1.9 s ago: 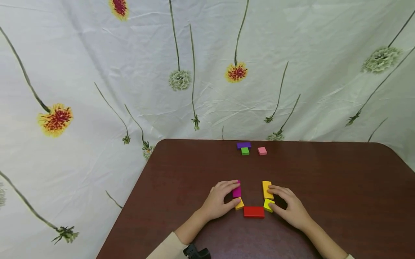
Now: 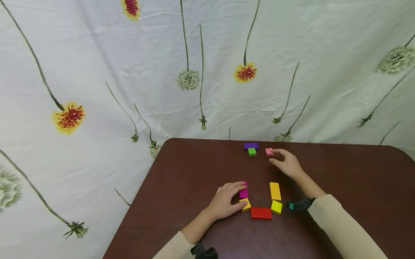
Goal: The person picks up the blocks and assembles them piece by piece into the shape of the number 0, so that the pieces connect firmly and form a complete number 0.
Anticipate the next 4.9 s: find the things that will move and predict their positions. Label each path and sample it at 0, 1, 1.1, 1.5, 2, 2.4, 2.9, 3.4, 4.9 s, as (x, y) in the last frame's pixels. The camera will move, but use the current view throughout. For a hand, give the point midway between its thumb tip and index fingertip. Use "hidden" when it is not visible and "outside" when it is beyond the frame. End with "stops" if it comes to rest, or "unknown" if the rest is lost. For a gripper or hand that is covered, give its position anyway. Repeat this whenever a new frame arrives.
small pink square block: (269, 152) (269, 153) (269, 154) (272, 156) (272, 164) (270, 172) (270, 176) stops
right hand: (263, 155) (260, 151) (261, 152) (264, 155) (264, 163) (262, 170) (262, 174) (263, 176) (264, 182)

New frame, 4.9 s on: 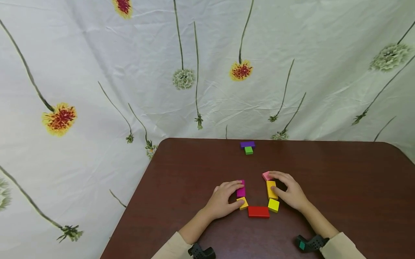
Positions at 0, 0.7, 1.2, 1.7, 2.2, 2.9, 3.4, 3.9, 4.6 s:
small green square block: (249, 150) (249, 150) (249, 150) (249, 150) (249, 150) (248, 151) (246, 159) (242, 172) (241, 175)
left hand: (236, 193) (236, 192) (236, 169) (236, 151) (238, 149) (239, 150) (237, 159) (233, 172) (232, 175)

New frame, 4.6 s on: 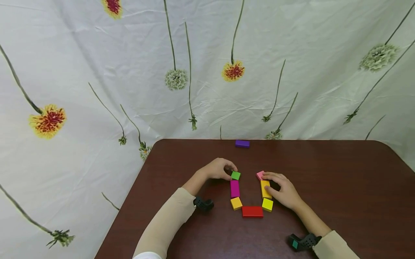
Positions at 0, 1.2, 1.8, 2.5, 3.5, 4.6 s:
right hand: (255, 182) (255, 182) (255, 182) (255, 183) (246, 149) (236, 145)

